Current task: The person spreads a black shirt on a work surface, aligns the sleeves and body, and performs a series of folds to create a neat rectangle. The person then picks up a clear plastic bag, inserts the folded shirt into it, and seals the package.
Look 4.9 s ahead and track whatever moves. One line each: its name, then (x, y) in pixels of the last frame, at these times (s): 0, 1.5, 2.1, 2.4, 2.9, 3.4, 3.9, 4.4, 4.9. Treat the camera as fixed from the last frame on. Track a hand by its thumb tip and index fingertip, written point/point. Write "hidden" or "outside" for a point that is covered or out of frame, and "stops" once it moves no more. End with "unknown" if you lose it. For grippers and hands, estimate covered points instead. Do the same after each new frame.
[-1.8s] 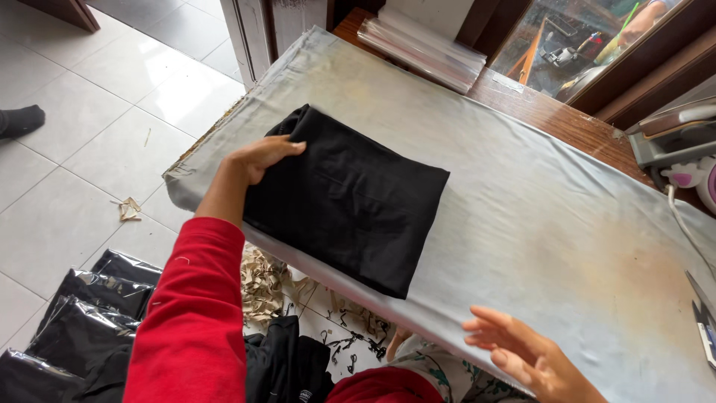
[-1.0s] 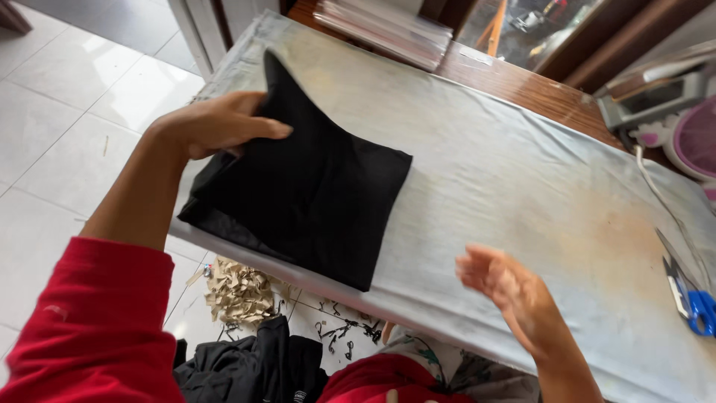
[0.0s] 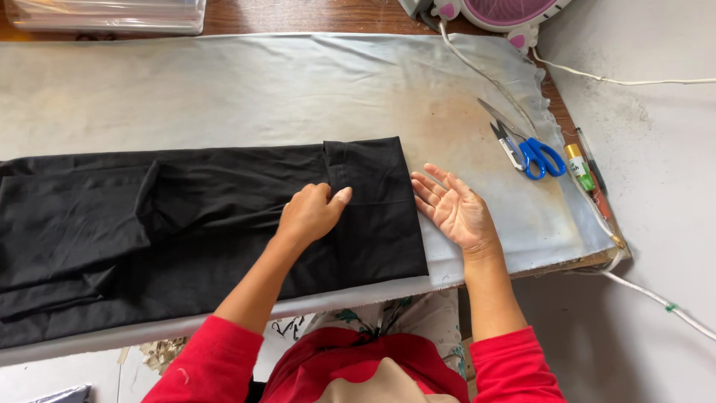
black T-shirt: (207, 235) (165, 235) (115, 240) (93, 249) (84, 240) (292, 222) (314, 236) (302, 245) (302, 245)
left hand: (350, 201)/(333, 201) (333, 214)/(315, 183) (70, 221)/(100, 217) outside outside (217, 228)/(213, 224) (239, 241)/(215, 223) (272, 189)/(254, 167) (300, 230)/(283, 198)
right hand: (451, 179)/(429, 172) (373, 227)/(390, 193) (207, 301)/(190, 256) (296, 296)/(279, 275) (169, 214)/(177, 220) (374, 191)/(376, 187) (400, 192)/(407, 181) (349, 169)/(370, 147) (413, 206)/(412, 182)

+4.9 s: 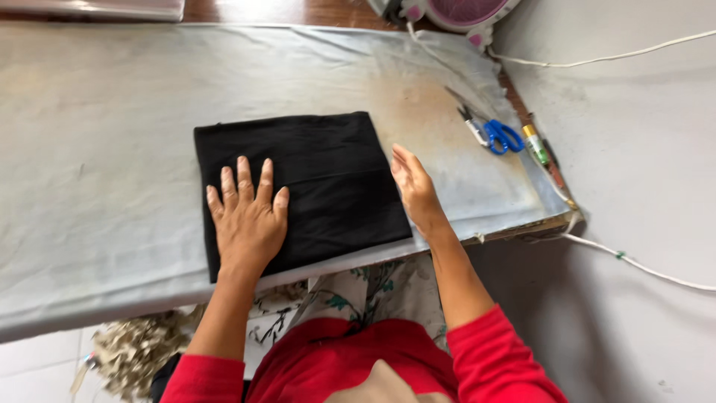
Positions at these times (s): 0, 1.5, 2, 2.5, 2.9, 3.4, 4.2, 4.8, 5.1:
black T-shirt: (302, 190) (302, 190) (302, 190) (302, 190) (302, 190) (301, 193) (278, 126) (309, 169) (316, 169)
left hand: (286, 194)/(268, 167) (461, 282)/(441, 232) unknown
right hand: (391, 173)/(389, 152) (387, 200)/(386, 217) (397, 201)/(392, 215) (395, 201)/(391, 214) (322, 154)/(317, 133) (377, 178)/(388, 163) (391, 173)/(377, 170) (392, 187)/(396, 195) (386, 182)/(394, 162)

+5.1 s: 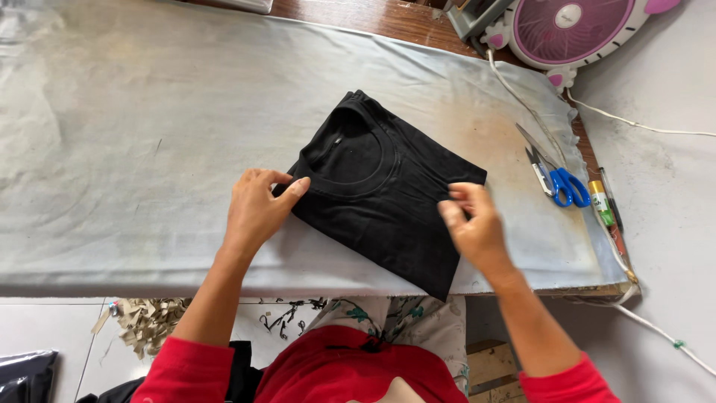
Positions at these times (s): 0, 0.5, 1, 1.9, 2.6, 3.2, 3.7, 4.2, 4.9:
left hand: (308, 189)/(292, 189) (315, 172)/(307, 177) (386, 173)/(381, 147) (357, 100)/(346, 108) (350, 98)/(354, 90) (397, 141)/(393, 136) (366, 114)/(351, 95) (308, 190)/(303, 163) (327, 144)/(320, 142)
right hand: (444, 213)/(456, 194) (364, 275)/(369, 219) (352, 252)/(360, 212) (429, 148)/(434, 156) (428, 152)/(433, 164) (404, 156)/(405, 143) (453, 194)/(478, 180) (410, 214)/(441, 196) (323, 187)/(327, 154)

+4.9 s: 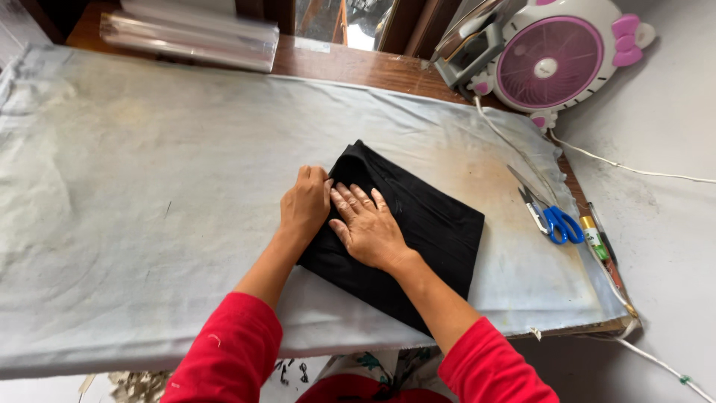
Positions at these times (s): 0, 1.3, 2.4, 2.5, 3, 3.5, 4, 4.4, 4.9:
clear plastic bag: hidden hidden outside (197, 51) (187, 212) (169, 221) stops
left hand: (333, 188)/(326, 187) (261, 54)/(255, 63) (180, 3)/(170, 21) (219, 132)/(198, 150) (275, 290)/(258, 290) (295, 292)/(271, 267) (335, 284)/(324, 275) (321, 258)/(316, 245) (305, 260)/(287, 245)
right hand: (332, 231)/(334, 199) (345, 222)/(336, 213) (339, 234)/(337, 214) (338, 233)/(337, 214) (362, 244)/(365, 221) (433, 353)/(433, 324) (458, 338)/(442, 334) (462, 337)/(447, 338) (460, 340)/(450, 337)

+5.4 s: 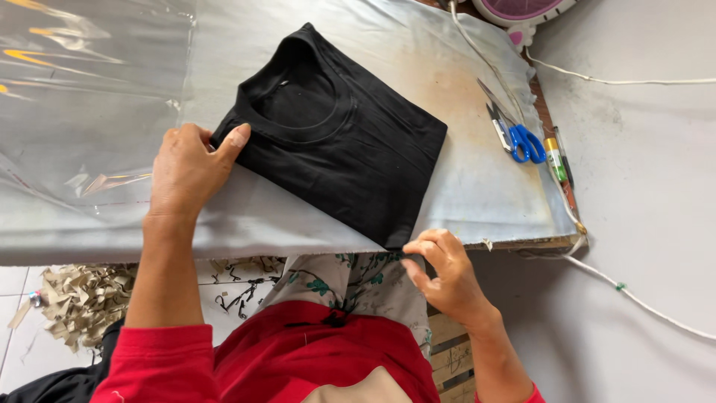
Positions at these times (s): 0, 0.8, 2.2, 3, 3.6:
black T-shirt: (338, 137) (337, 156) (333, 170) (405, 179) (468, 278)
clear plastic bag: (78, 101) (78, 101) (78, 101) (7, 145) (101, 115)
left hand: (248, 138)/(210, 151) (241, 142)/(212, 132) (249, 130)/(227, 116) (167, 181)/(162, 162) (223, 246)/(201, 182)
right hand: (405, 263)/(403, 255) (386, 193)/(380, 185) (302, 183)/(323, 167) (408, 195)/(418, 161) (486, 292)/(479, 272)

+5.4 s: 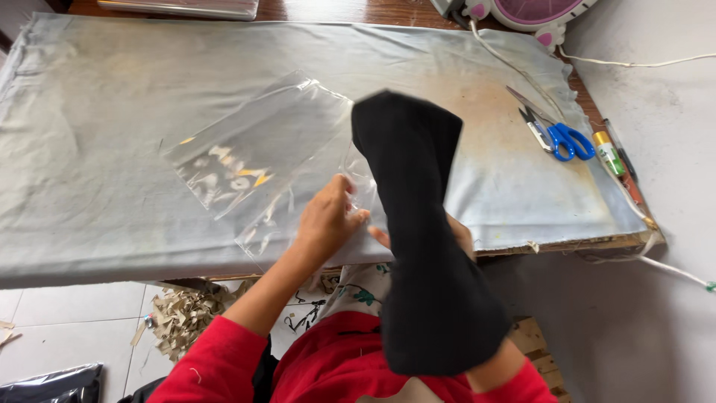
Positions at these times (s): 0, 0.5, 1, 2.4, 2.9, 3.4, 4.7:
black T-shirt: (423, 229) (409, 212) hidden (422, 227) (424, 185) (405, 238) (363, 223)
clear plastic bag: (274, 162) (267, 180) (243, 184) (438, 155) (448, 115) (356, 163) (350, 180)
left hand: (363, 223)/(352, 201) (294, 168)/(315, 166) (320, 191)/(332, 183) (389, 244)/(370, 172) (384, 168)/(361, 127) (398, 231)/(355, 206) (291, 184)/(330, 163)
right hand: (457, 247)/(443, 231) (377, 395)/(376, 338) unknown

